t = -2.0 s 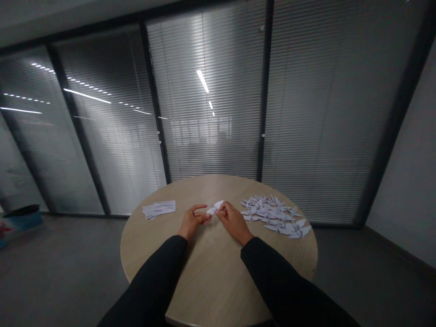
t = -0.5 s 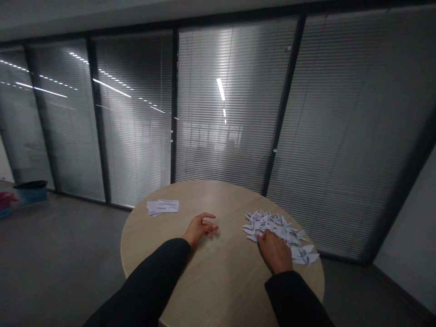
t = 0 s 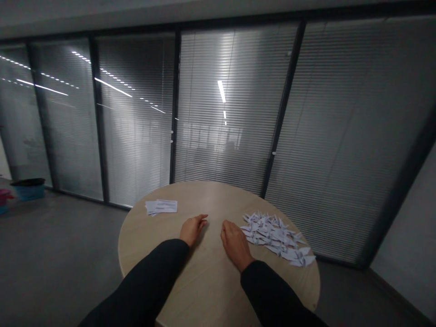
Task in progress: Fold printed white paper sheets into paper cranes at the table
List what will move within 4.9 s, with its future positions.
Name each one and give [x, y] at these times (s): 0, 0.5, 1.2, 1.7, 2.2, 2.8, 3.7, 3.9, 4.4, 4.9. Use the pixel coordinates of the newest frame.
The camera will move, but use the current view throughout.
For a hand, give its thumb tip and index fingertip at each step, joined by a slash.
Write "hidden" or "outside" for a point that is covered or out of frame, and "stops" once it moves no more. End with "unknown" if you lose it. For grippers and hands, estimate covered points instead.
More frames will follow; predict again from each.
left hand: [208, 222]/[209, 216] [210, 232]/[207, 222] stops
right hand: [225, 230]/[222, 227] [212, 232]/[213, 222] unknown

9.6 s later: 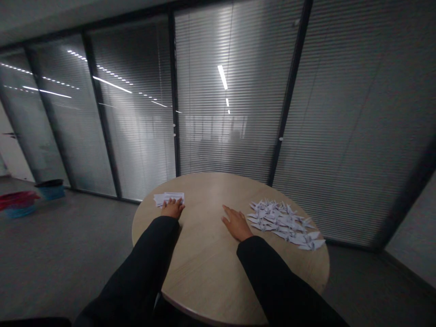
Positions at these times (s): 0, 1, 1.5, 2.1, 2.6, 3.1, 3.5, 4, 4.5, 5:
printed white paper sheet: [174, 196] [178, 199] [179, 198] [181, 200] [205, 198] [217, 202] [216, 203] [209, 212] [205, 207] [206, 203]
left hand: [184, 206]/[181, 199] [186, 207]/[182, 203] [183, 202]/[181, 204] [178, 198]/[178, 202] [192, 194]/[194, 197] [203, 196]/[206, 201] [201, 195]/[211, 203] [207, 204]/[212, 201] stops
right hand: [224, 217]/[223, 206] [223, 216]/[223, 206] [223, 216]/[223, 205] [224, 215]/[222, 205] [220, 210]/[225, 197] [227, 204]/[225, 202] [226, 203]/[222, 201] [219, 215]/[212, 210] [208, 224]/[204, 215] [211, 213]/[210, 214]

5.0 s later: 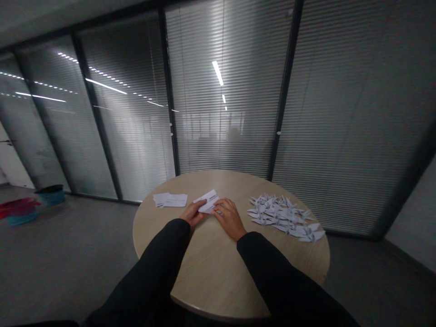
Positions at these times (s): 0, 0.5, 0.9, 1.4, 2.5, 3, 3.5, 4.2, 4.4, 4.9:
printed white paper sheet: [208, 202] [216, 208] [217, 209] [216, 211] [216, 209] stops
left hand: [208, 201]/[212, 198] [209, 200]/[216, 202] [217, 210]/[220, 206] [216, 211]/[217, 206] [213, 204]/[213, 203] [207, 198]/[206, 199] [209, 199]/[206, 200] [208, 197]/[208, 200] [217, 207]/[216, 205] [218, 211]/[219, 210]
right hand: [214, 212]/[212, 212] [222, 204]/[223, 205] stops

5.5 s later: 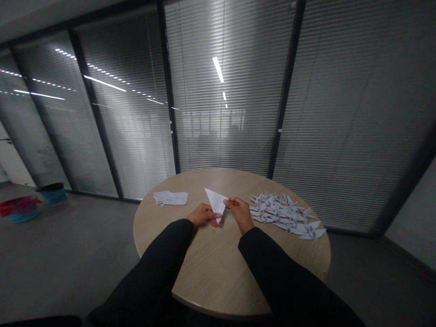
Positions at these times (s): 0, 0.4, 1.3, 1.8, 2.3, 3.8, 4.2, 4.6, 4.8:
printed white paper sheet: [217, 203] [218, 200] [216, 200] [216, 202] [214, 202] [210, 212] [208, 212] [220, 202] [216, 204]
left hand: [223, 217]/[221, 219] [222, 220]/[221, 221] [220, 208]/[220, 212] [217, 204]/[219, 207] [214, 201]/[215, 205] [205, 191]/[209, 197] [203, 191]/[207, 198] [212, 201]/[208, 196] [215, 200]/[218, 202]
right hand: [224, 201]/[226, 201] [226, 199]/[228, 200] [223, 201]/[226, 202] [221, 203]/[224, 203] [220, 204]/[222, 204] [216, 212]/[218, 211] [217, 208]/[216, 212] [225, 200]/[226, 205] [219, 205]/[222, 209]

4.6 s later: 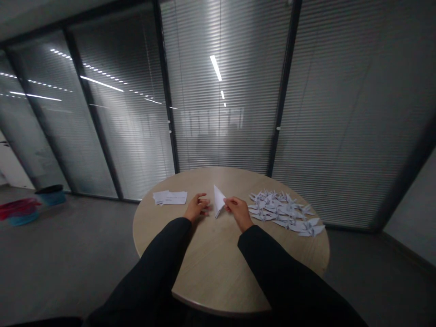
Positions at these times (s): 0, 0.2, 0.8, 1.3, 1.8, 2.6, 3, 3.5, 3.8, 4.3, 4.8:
printed white paper sheet: [219, 201] [215, 203] [212, 205] [213, 202] [211, 200] [217, 204] [217, 203] [217, 205] [217, 207] [217, 210] [217, 210]
left hand: [211, 200]/[207, 195] [213, 199]/[217, 201] [213, 200]/[215, 201] [212, 203]/[212, 201] [211, 204]/[211, 200] [219, 216]/[220, 211] [217, 208]/[215, 205] [215, 205]/[210, 202] [217, 208]/[211, 200] stops
right hand: [223, 199]/[225, 203] [217, 204]/[221, 208] [222, 199]/[223, 203] [230, 203]/[225, 191] [216, 212]/[213, 209] [220, 204]/[225, 195] [221, 200]/[223, 203] [220, 200]/[226, 211] [219, 201]/[223, 213] [219, 203]/[221, 205] [219, 203]/[220, 204]

